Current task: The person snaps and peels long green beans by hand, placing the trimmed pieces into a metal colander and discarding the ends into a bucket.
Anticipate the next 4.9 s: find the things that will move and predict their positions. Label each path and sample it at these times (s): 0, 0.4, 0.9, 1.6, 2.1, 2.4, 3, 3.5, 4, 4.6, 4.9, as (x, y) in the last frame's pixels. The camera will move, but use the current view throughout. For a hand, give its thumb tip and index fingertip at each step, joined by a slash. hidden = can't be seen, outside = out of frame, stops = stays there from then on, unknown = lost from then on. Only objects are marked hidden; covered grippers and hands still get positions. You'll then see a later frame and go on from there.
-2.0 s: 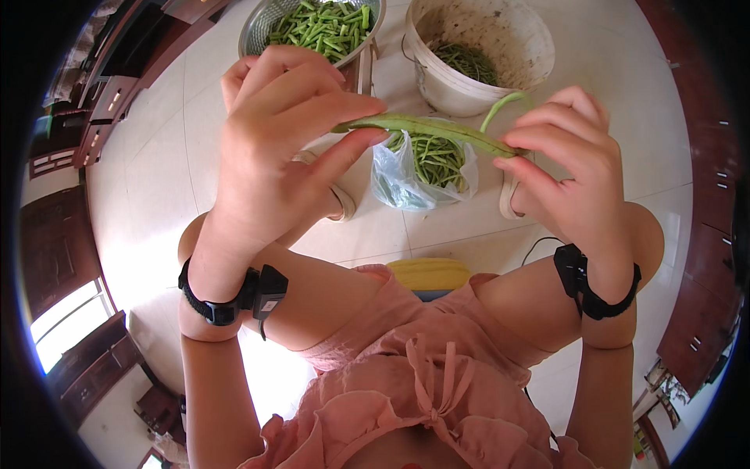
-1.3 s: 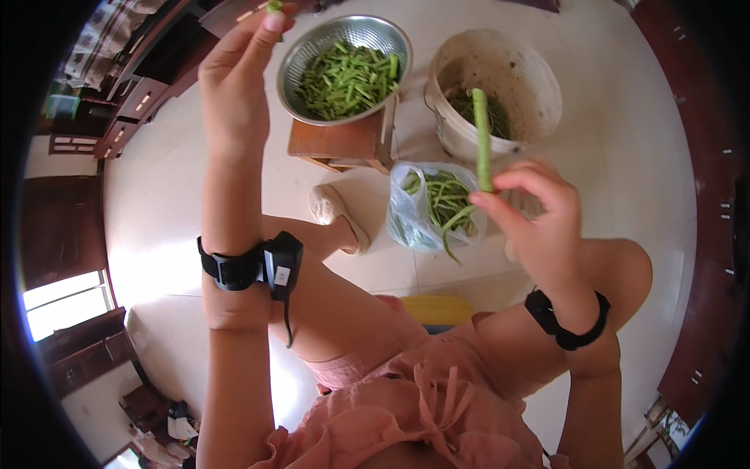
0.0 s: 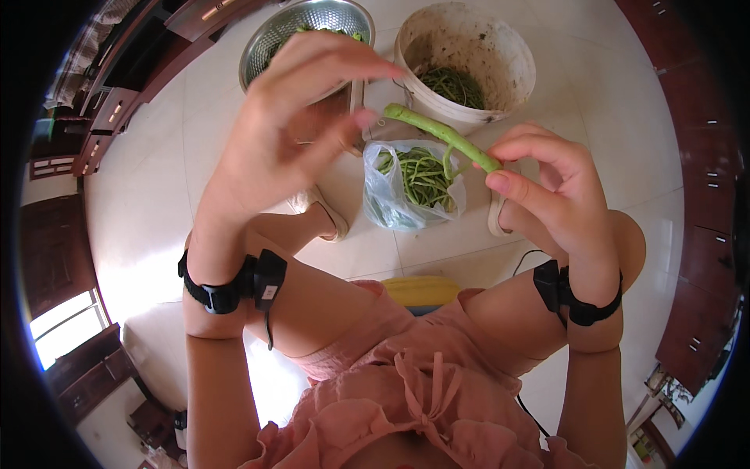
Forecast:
long green bean: (457, 141) (457, 201) (465, 264) (457, 162) (447, 186) (448, 198) (433, 215) (456, 177) (437, 172) (431, 156) (451, 160)
short green bean piece: hidden hidden hidden (339, 153) (321, 155) (322, 155) hidden hidden hidden hidden hidden
left hand: (365, 115)/(392, 80) (410, 204)/(419, 177) (431, 303)/(435, 285) (322, 186)/(339, 142) (296, 193)/(320, 145) (285, 181)/(322, 145) (302, 26)/outside (414, 99)/(426, 40) (408, 185)/(434, 156) (405, 138)/(412, 128) (314, 71)/(315, 40)
right hand: (489, 184)/(485, 164) (478, 224)/(473, 203) (484, 267)/(464, 252) (481, 194)/(474, 176) (478, 221)/(471, 198) (480, 235)/(474, 209) (456, 238)/(447, 215) (477, 211)/(469, 184) (456, 203)/(451, 178) (427, 175)/(436, 163) (452, 150)/(448, 142)

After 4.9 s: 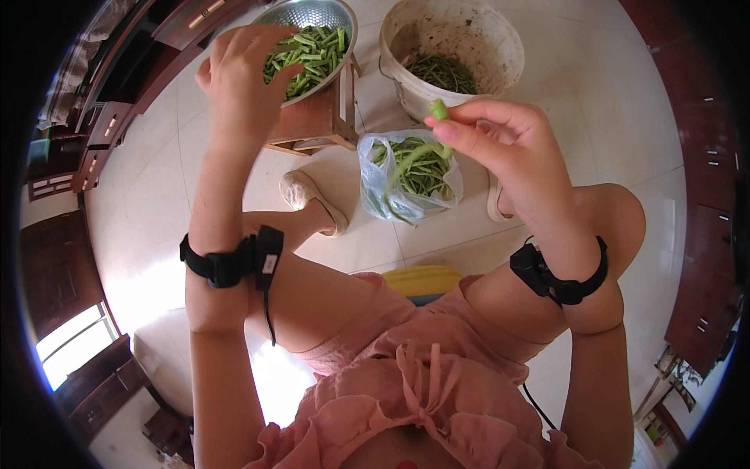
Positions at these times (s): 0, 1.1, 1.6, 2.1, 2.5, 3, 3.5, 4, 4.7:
long green bean: (436, 143) (453, 102) (466, 100) (494, 98) (495, 91) (502, 78) (502, 78) (516, 86) (520, 94)
left hand: (298, 67)/(296, 37) (425, 124)/(426, 90) (435, 113)/(447, 100) (429, 62)/(437, 42) (447, 82)/(473, 51) (475, 96)/(473, 76) (471, 91)/(477, 79) (488, 100)/(495, 88) (424, 65)/(436, 49)
right hand: (435, 132)/(433, 125) (525, 87)/(497, 81) (535, 88)/(510, 83) (570, 88)/(551, 84) (578, 86)/(561, 86) (562, 87)/(543, 75) (554, 91)/(539, 77) (568, 94)/(551, 82) (578, 94)/(559, 78)

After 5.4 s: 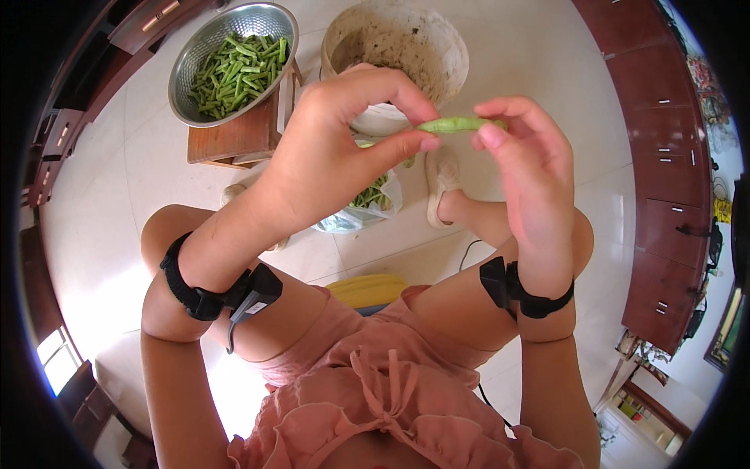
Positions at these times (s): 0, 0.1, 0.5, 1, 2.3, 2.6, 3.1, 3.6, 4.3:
long green bean: (445, 125) (440, 133) (348, 178) (403, 234) (342, 117) (352, 123) (343, 88) (333, 65) (401, 176)
short green bean piece: hidden hidden (492, 167) (448, 59) hidden hidden hidden hidden hidden
left hand: (421, 145)/(422, 122) (419, 152)/(422, 133) (420, 291)/(427, 280) (400, 246)/(401, 229) (278, 99)/(279, 93) (302, 135)/(310, 83) (312, 90)/(312, 79) (284, 49)/(307, 43) (242, 85)/(238, 74)
right hand: (484, 128)/(476, 111) (476, 132)/(472, 117) (495, 150)/(488, 154) (477, 82)/(443, 67) (353, 134)/(356, 110) (369, 136)/(369, 119) (339, 104)/(350, 91) (311, 57)/(316, 45) (369, 127)/(371, 114)

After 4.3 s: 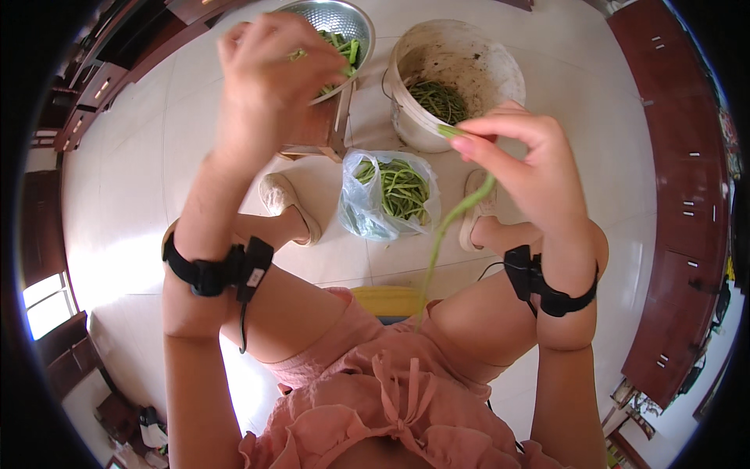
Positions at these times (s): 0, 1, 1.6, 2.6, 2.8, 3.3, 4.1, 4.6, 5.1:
long green bean: (475, 197) (434, 147) (444, 125) (442, 108) (441, 105) (434, 82) (472, 189) (441, 152) (453, 136)
left hand: (332, 76)/(331, 65) (399, 129)/(415, 108) (383, 110)/(410, 76) (402, 88)/(398, 79) (402, 88)/(399, 79) (400, 62)/(403, 64) (318, 62)/(329, 46) (390, 146)/(410, 106) (395, 91)/(398, 69)
right hand: (455, 147)/(456, 134) (433, 157)/(447, 88) (447, 150)/(459, 128) (426, 103)/(438, 102) (427, 103)/(438, 104) (421, 74)/(432, 79) (468, 136)/(467, 133) (443, 165)/(447, 151) (512, 93)/(516, 91)

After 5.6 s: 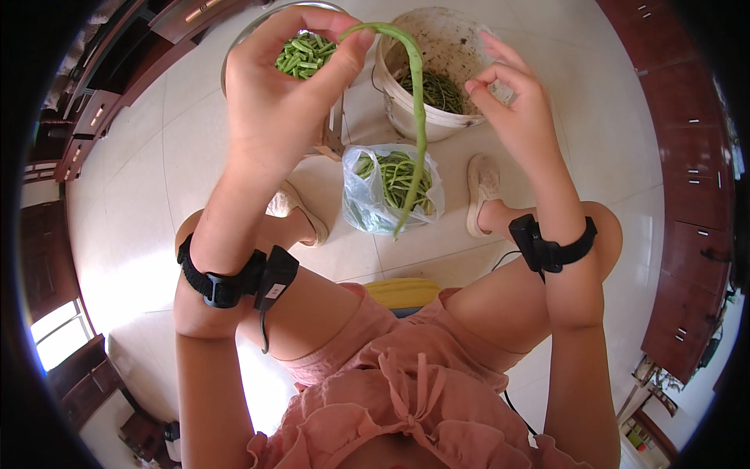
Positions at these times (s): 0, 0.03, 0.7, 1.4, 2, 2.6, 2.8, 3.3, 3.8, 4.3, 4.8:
long green bean: (420, 106) (424, 105) (480, 137) (408, 236) (477, 180) (475, 172) (485, 180) (428, 126) (400, 152) (428, 174) (488, 124)
short green bean piece: hidden hidden hidden hidden hidden hidden hidden hidden hidden (394, 179) (292, 77)
left hand: (357, 43)/(350, 29) (359, 42)/(351, 28) (401, 94)/(418, 63) (358, 253)/(371, 253) (260, 84)/(286, 72) (314, 128)/(324, 80) (365, 165)/(385, 95) (370, 131)/(380, 104) (373, 167)/(380, 150) (387, 190)/(396, 183) (275, 61)/(304, 55)
right hand: (462, 92)/(468, 53) (460, 89)/(465, 51) (460, 111)/(463, 102) (429, 217)/(428, 204) (470, 152)/(474, 141) (460, 138)/(467, 126) (456, 137)/(464, 124) (430, 148)/(426, 112) (421, 158)/(418, 146) (450, 171)/(441, 150) (509, 94)/(507, 80)

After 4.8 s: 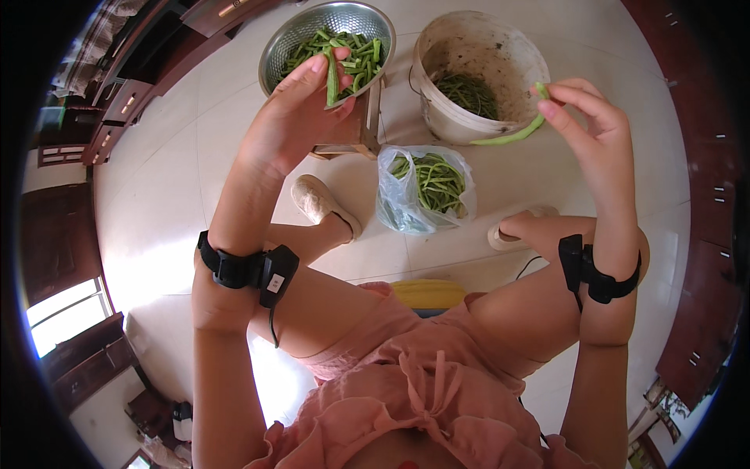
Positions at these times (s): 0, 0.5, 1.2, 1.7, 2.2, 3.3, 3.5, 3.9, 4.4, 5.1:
long green bean: (521, 132) (484, 148) (462, 159) (459, 141) (408, 154) (372, 137) (381, 127) (388, 127) (422, 123) (442, 103)
left hand: (315, 61)/(343, 56) (306, 79)/(303, 59) (443, 177)/(464, 138) (435, 151)/(445, 130) (425, 104)/(438, 106) (377, 154)/(381, 114) (382, 145)/(375, 65) (393, 139)/(397, 47) (425, 140)/(443, 42) (426, 109)/(443, 5)
right hand: (542, 104)/(540, 90) (521, 120)/(515, 110) (493, 141)/(488, 137) (491, 149)/(485, 129) (446, 114)/(445, 96) (411, 35)/(408, 19) (371, 63)/(361, 41) (449, 99)/(421, 83) (468, 111)/(455, 99) (476, 108)/(471, 97)

